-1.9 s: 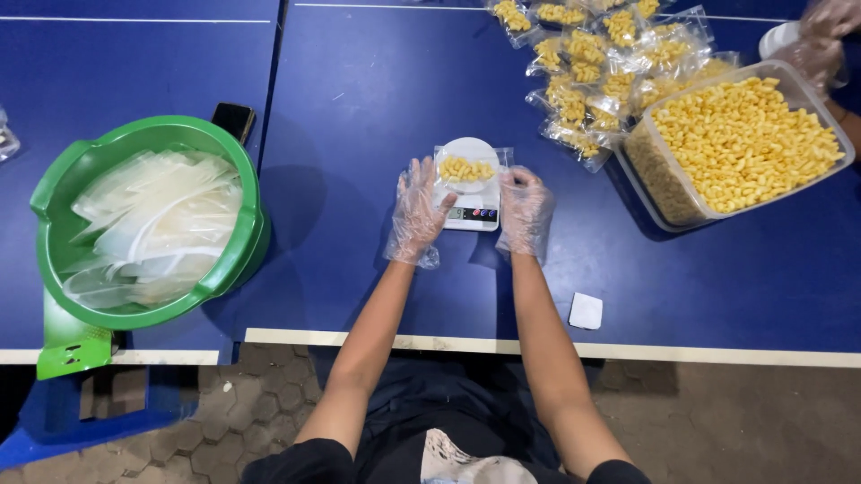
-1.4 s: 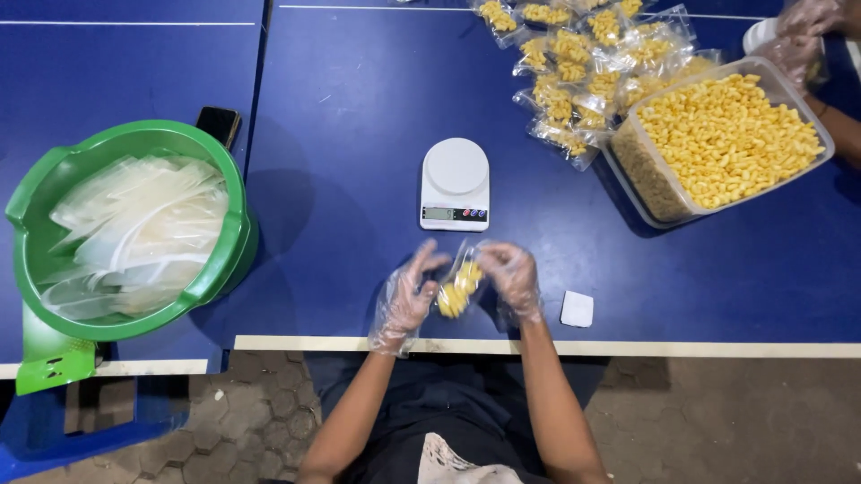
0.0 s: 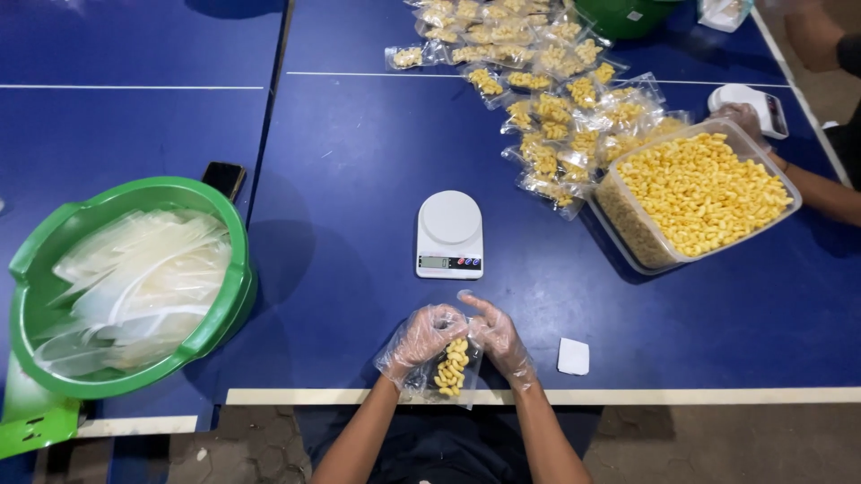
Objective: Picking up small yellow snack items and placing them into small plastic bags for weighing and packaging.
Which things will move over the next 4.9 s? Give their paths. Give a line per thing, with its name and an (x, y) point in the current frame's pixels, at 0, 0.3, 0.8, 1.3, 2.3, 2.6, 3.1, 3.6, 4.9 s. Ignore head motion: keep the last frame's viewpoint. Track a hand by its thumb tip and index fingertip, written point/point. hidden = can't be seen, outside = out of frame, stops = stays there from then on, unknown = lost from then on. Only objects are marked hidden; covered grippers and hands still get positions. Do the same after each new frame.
small clear bag of yellow snacks: (453, 366) (453, 361) (487, 225) (486, 135) stops
small clear plastic bag: hidden hidden hidden hidden hidden hidden (126, 273) (334, 273) (510, 235)
left hand: (474, 323)/(470, 319) (471, 326)/(469, 317) (460, 322)/(458, 305) (457, 328)/(457, 317) (200, 302)/(179, 280) (105, 263)/(86, 240) (132, 249)/(103, 266) (300, 285)/(291, 282) (527, 220)/(519, 216)
right hand: (470, 331)/(460, 295) (470, 323)/(458, 294) (524, 208)/(519, 202) (492, 198)/(492, 185) (512, 216)/(513, 206) (508, 217)/(505, 207) (507, 217)/(508, 210) (513, 221)/(509, 213) (522, 234)/(515, 237)

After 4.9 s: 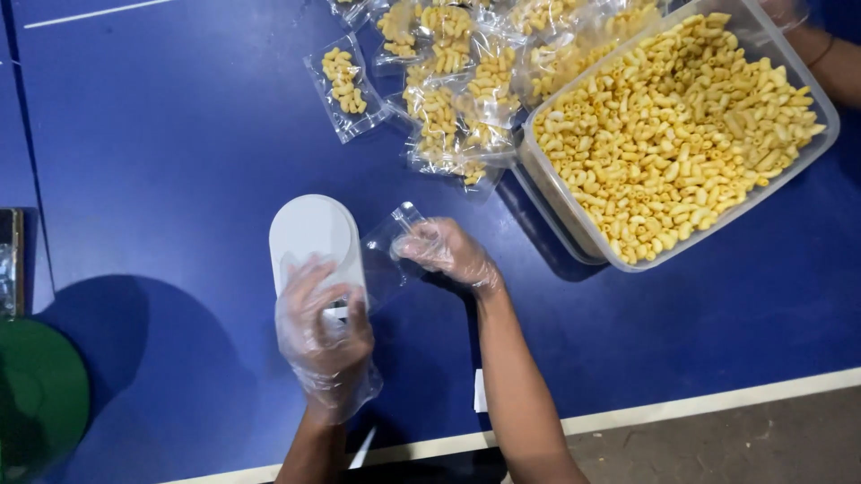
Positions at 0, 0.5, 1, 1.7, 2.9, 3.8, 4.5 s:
small clear plastic bag: (387, 253) (368, 244) (414, 256) (413, 246) (420, 267) (424, 281) (399, 364)
handful of yellow snack pieces: hidden hidden hidden hidden hidden (637, 117) (631, 192)
left hand: (356, 291)/(344, 286) (444, 276)/(429, 197) (442, 246)/(420, 194) (433, 246)/(424, 204) (458, 256)/(436, 242) (465, 270)/(450, 249) (432, 355)/(421, 337)
right hand: (401, 252)/(398, 250) (409, 245)/(407, 235) (414, 237)/(414, 239) (417, 250)/(419, 239) (462, 217)/(469, 213) (620, 104)/(624, 102) (638, 162)/(631, 148)

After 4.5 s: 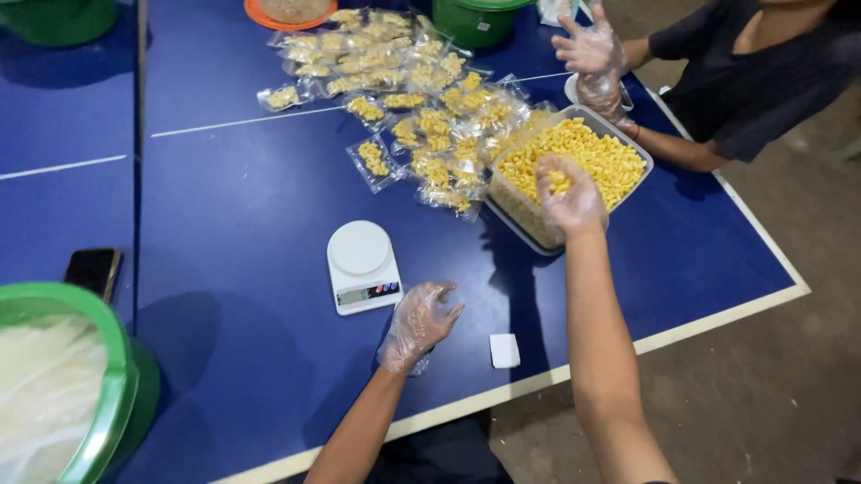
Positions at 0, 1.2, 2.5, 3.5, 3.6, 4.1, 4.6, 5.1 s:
small clear plastic bag: (439, 315) (415, 361) (413, 385) (408, 384) (410, 382) stops
handful of yellow snack pieces: (558, 181) (474, 347) (458, 383) (454, 388) (464, 371) (462, 373) (442, 395) (463, 360)
left hand: (462, 304)/(453, 289) (439, 347)/(422, 332) (439, 377)/(425, 362) (437, 378)/(422, 358) (435, 374)/(421, 356) (434, 375)/(421, 357) (431, 374)/(417, 364) (434, 372)/(419, 353)
right hand: (557, 163)/(552, 160) (476, 328)/(465, 320) (448, 360)/(446, 349) (438, 367)/(436, 356) (456, 347)/(455, 349) (455, 350)/(446, 340) (418, 375)/(412, 353) (468, 345)/(454, 330)

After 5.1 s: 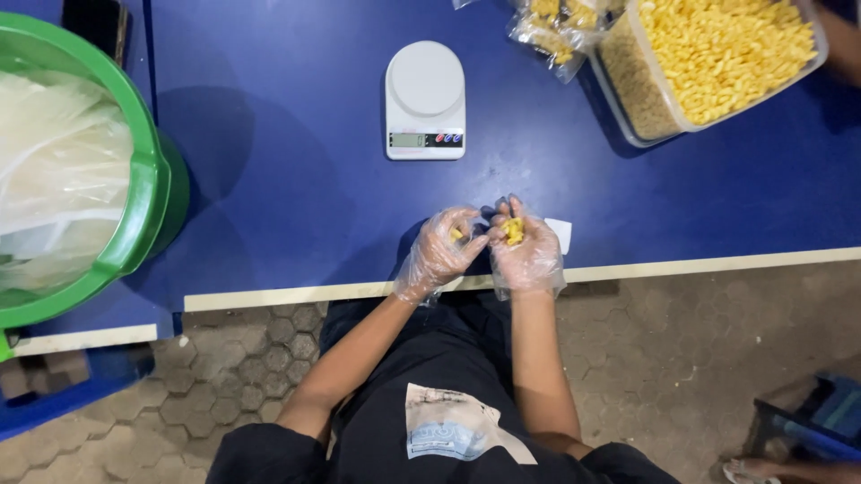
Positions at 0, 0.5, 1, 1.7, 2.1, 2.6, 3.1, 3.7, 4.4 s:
handful of yellow snack pieces: (513, 231) (506, 239) (482, 248) (507, 236) (508, 240) (490, 250) (507, 237) (481, 235) (513, 236)
right hand: (523, 218)/(512, 198) (503, 218)/(492, 192) (474, 222)/(465, 206) (516, 221)/(504, 206) (508, 221)/(499, 202) (480, 230)/(468, 206) (509, 221)/(504, 202) (473, 241)/(457, 208) (523, 221)/(513, 203)

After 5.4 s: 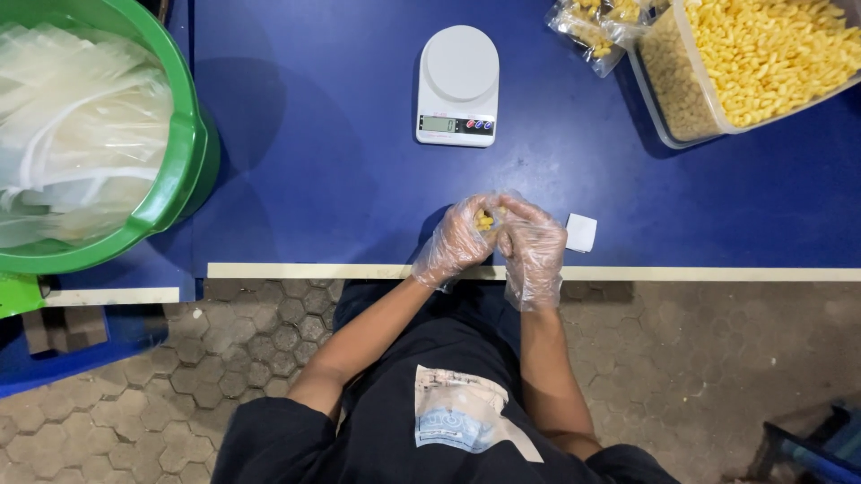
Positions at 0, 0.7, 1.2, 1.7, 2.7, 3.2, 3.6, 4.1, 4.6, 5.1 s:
handful of yellow snack pieces: hidden (535, 218) (526, 227) (526, 231) (531, 225) (533, 223) (524, 210) (536, 223) (535, 202) (488, 221)
right hand: (497, 221)/(502, 188) (545, 199)/(538, 195) (525, 208)/(522, 194) (537, 206)/(524, 201) (497, 217)/(496, 192) (539, 212)/(535, 194) (530, 211)/(525, 183) (553, 198)/(548, 188) (536, 209)/(545, 175) (520, 199)/(511, 184)

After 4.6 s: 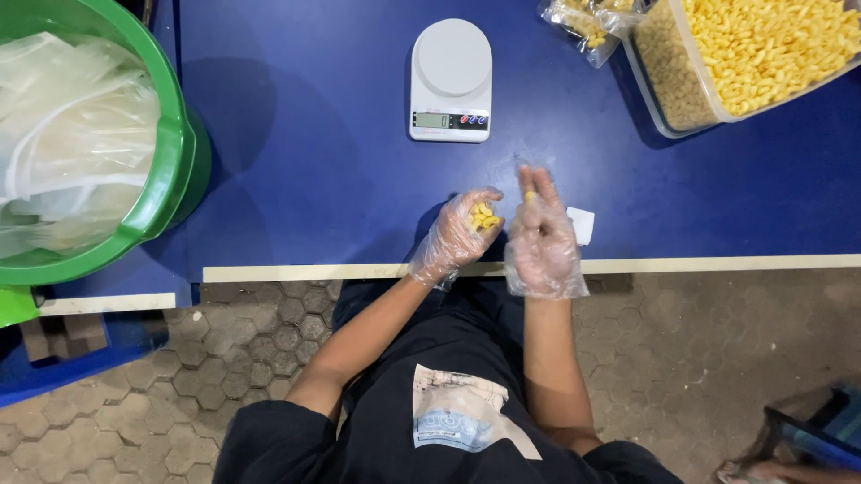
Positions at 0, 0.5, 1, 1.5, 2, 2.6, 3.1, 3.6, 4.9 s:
small clear plastic bag: (484, 218) (482, 218) (481, 222) (489, 223) (492, 244) (489, 266) (497, 269) (498, 267) (419, 195)
handful of yellow snack pieces: (530, 198) (483, 218) (481, 218) hidden hidden hidden hidden hidden (418, 199)
left hand: (506, 221)/(502, 192) (501, 225)/(495, 203) (504, 232)/(499, 190) (497, 222)/(510, 199) (512, 247)/(505, 221) (499, 275)/(503, 248) (508, 272)/(518, 248) (519, 270)/(523, 246) (400, 145)/(427, 124)
right hand: (532, 204)/(540, 170) (515, 195)/(506, 180) (472, 271)/(486, 223) (466, 277)/(484, 240) (484, 294)/(483, 267) (474, 316)/(476, 290) (476, 322)/(487, 298) (474, 319)/(496, 289) (511, 159)/(506, 163)

